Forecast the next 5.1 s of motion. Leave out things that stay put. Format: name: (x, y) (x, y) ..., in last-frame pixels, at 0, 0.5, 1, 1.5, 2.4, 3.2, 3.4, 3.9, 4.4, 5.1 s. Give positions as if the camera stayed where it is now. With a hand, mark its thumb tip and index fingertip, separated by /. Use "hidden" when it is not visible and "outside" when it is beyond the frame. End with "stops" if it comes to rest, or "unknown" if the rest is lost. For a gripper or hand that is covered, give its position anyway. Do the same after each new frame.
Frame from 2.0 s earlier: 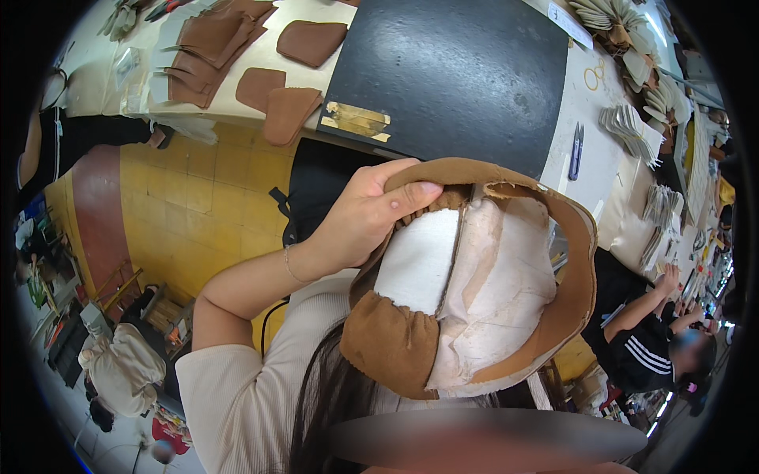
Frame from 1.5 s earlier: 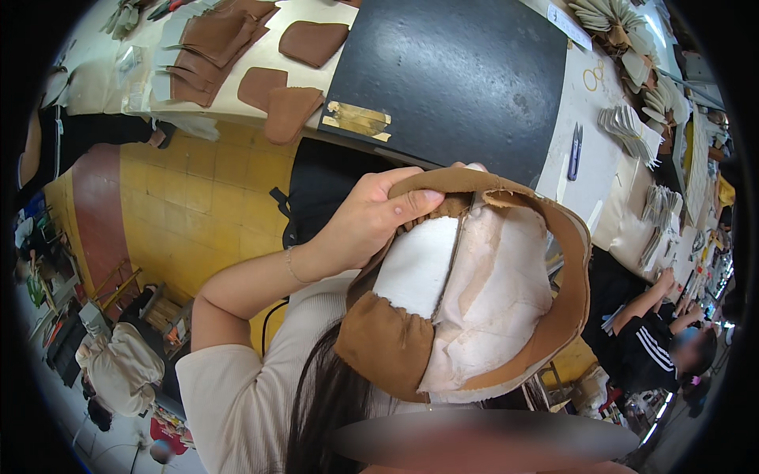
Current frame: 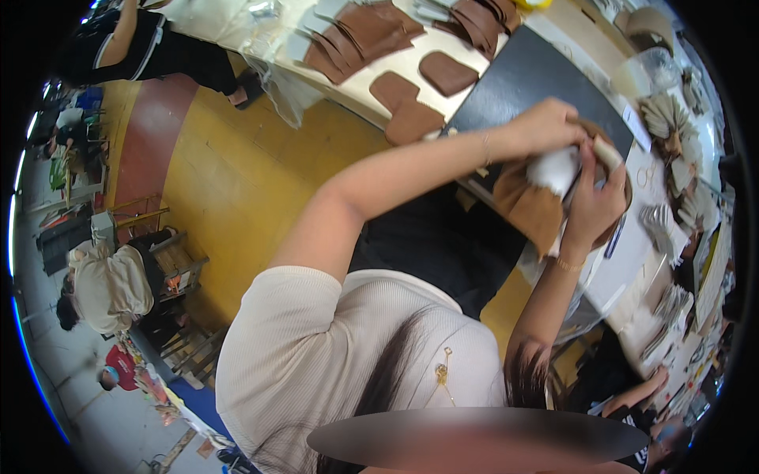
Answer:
brown suede moccasin upper: (555, 184) (561, 175) (561, 173) (573, 181) (564, 188) (562, 195) (562, 198) (601, 194) (541, 211) (509, 201)
left hand: (579, 138)/(574, 139) (580, 126)/(576, 125) (579, 120)/(577, 123) (576, 125)/(567, 122) (562, 134)/(558, 137) (559, 150)/(551, 145) (551, 174)/(550, 163) (552, 186)/(567, 188) (513, 226)/(504, 230) (458, 200)/(465, 190)
right hand: (585, 147)/(595, 144) (601, 132)/(602, 139) (590, 134)/(596, 134) (734, 270)/(733, 256) (570, 183)/(568, 182) (577, 193)/(572, 194) (578, 208)/(571, 210) (554, 209)/(566, 204) (504, 239)/(527, 222) (470, 232)/(495, 209)

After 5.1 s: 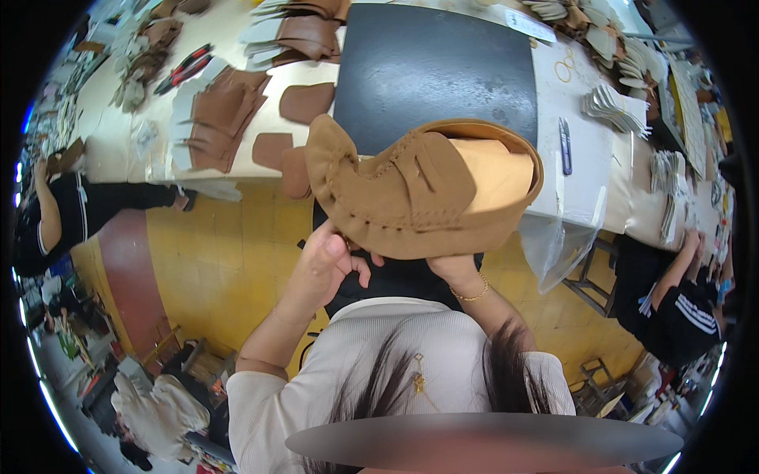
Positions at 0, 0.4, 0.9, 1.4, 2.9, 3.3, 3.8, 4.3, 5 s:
brown suede moccasin upper: (421, 192) (381, 173) (387, 153) (399, 141) (418, 157) (431, 141) (409, 156) (406, 153) (418, 148)
sewing needle with dark thread: hidden hidden hidden hidden (463, 207) (601, 228) (680, 247) hidden hidden
left hand: (351, 237)/(367, 212) (350, 204)/(354, 171) (371, 194)/(374, 189) (392, 170)/(397, 158) (449, 216)/(441, 192) (458, 214)/(450, 193) (402, 192)/(393, 171) (402, 222)/(389, 184) (405, 226)/(396, 193)
right hand: (408, 235)/(419, 201) (447, 282)/(441, 260) (402, 217)/(406, 201) (416, 193)/(430, 182) (475, 194)/(499, 193) (478, 189)/(496, 190) (713, 270)/(704, 257) (465, 212)/(453, 199) (444, 237)/(449, 226)

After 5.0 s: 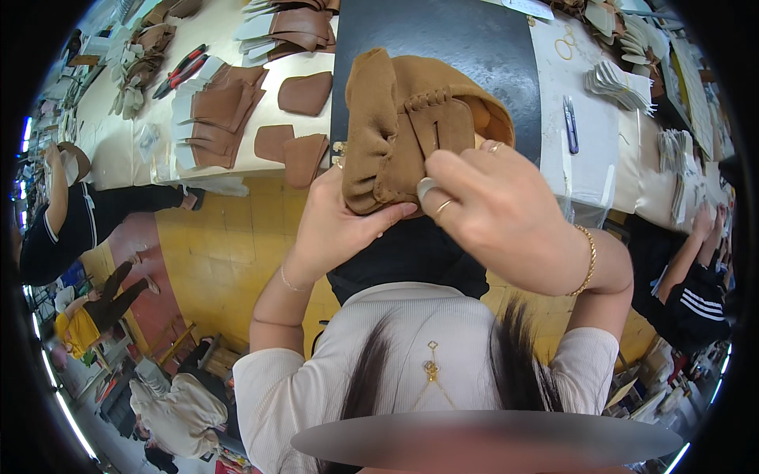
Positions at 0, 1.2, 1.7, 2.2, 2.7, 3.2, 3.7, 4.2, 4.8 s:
brown suede moccasin upper: (417, 130) (376, 119) (447, 173) (450, 140) (455, 127) (447, 117) (433, 119) (450, 130) (454, 129)
sewing needle with dark thread: hidden hidden hidden hidden hidden hidden (670, 172) (442, 96) (424, 103)
left hand: (410, 210)/(398, 177) (301, 154)/(302, 134) (371, 111)/(377, 87) (389, 102)/(402, 98) (409, 103)/(403, 87) (390, 95)/(393, 83) (401, 99)/(391, 91) (398, 86)/(399, 91) (403, 85)/(406, 90)
right hand: (449, 219)/(454, 208) (419, 179)/(393, 164) (469, 70)/(478, 46) (419, 117)/(430, 103) (421, 92)/(432, 91) (396, 97)/(409, 91) (708, 175)/(701, 156) (466, 126)/(464, 122) (441, 129)/(447, 130)

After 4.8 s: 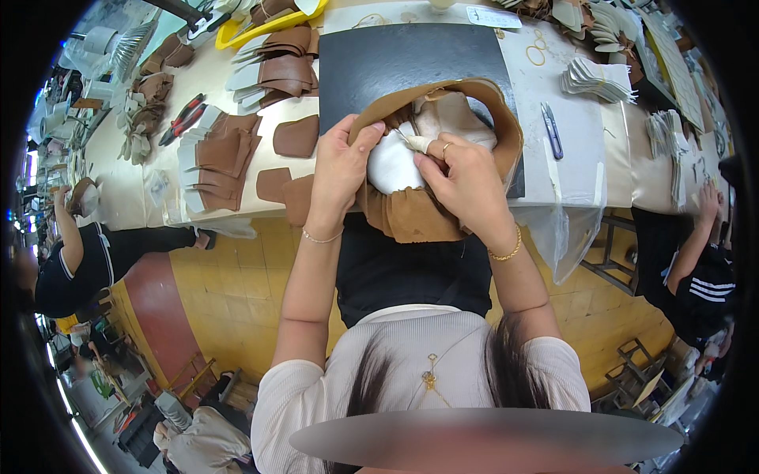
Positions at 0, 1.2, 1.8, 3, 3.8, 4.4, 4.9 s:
brown suede moccasin upper: (433, 156) (483, 189) (483, 182) (405, 160) stops
sewing needle with dark thread: (401, 136) hidden hidden (418, 182) (373, 144) (380, 149) (388, 145)
left hand: (380, 122)/(385, 125) (426, 250)/(438, 233) (429, 253)/(446, 241) (351, 140)/(349, 139) (352, 131)/(356, 137) (362, 146)/(355, 145) (366, 128)/(367, 126)
right hand: (419, 158)/(426, 158) (448, 248)/(438, 235) (451, 248)/(446, 233) (410, 185)/(415, 177) (395, 176)/(391, 163) (399, 182)/(400, 178) (415, 173)/(418, 168)

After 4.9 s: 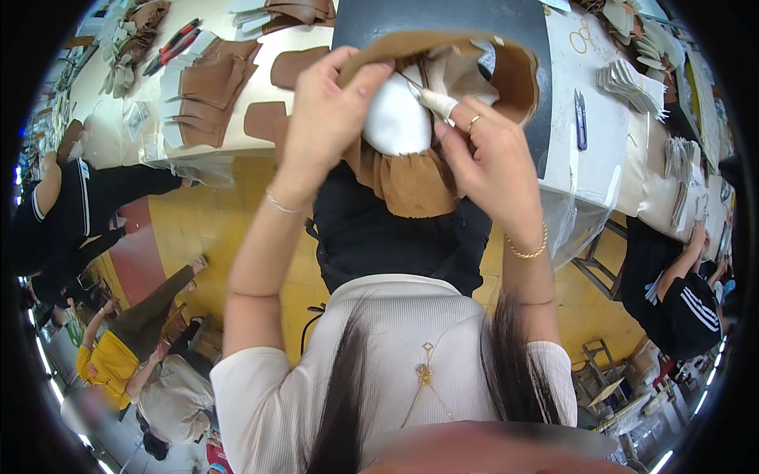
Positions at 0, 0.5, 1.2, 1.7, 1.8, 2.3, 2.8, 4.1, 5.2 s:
brown suede moccasin upper: (433, 116) (425, 110) (426, 110) (485, 121) (483, 131) (492, 137) (486, 143) (484, 130) (450, 113)
sewing needle with dark thread: (414, 90) (396, 73) (403, 71) hidden hidden hidden hidden hidden hidden
left hand: (392, 65)/(391, 64) (383, 42)/(392, 44) (385, 46)/(395, 48) (419, 182)/(430, 158) (426, 193)/(435, 174) (432, 200)/(438, 201) (421, 205)/(433, 193) (416, 201)/(444, 178) (406, 166)/(394, 144)
right hand: (441, 127)/(444, 122) (427, 111)/(432, 107) (426, 109)/(441, 112) (443, 211)/(442, 184) (443, 214)/(442, 188) (463, 206)/(453, 190) (453, 208)/(450, 195) (445, 199)/(437, 182) (427, 176)/(423, 162)

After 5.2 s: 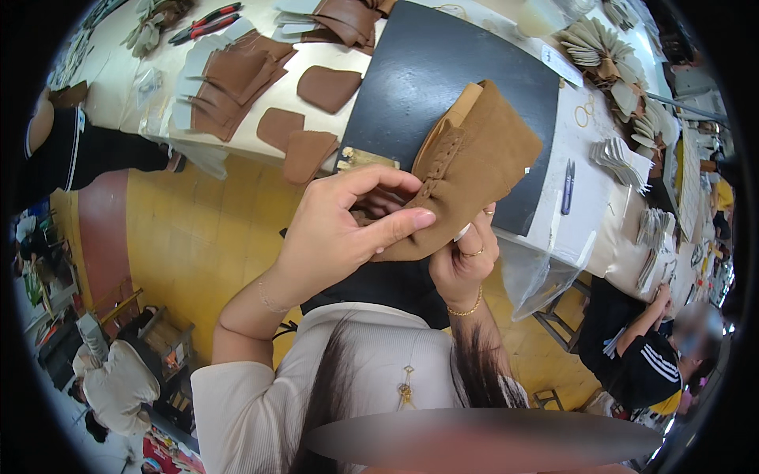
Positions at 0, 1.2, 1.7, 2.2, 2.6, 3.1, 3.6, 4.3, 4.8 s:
brown suede moccasin upper: (468, 168) (457, 168) (475, 177) (480, 197) (484, 205) (471, 184) (481, 173) (436, 138) (448, 142)
left hand: (426, 208)/(415, 186) (401, 192)/(403, 186) (435, 230)/(425, 209) (445, 256)/(439, 228) (443, 270)/(445, 239) (436, 280)/(434, 211) (412, 209)/(449, 180) (412, 202)/(405, 168) (436, 181)/(432, 171)
right hand: (430, 218)/(434, 206) (431, 223)/(428, 208) (434, 230)/(444, 218) (446, 255)/(452, 248) (444, 265)/(452, 254) (430, 233)/(454, 214) (456, 214)/(471, 202) (417, 188)/(435, 187) (422, 195)/(445, 193)

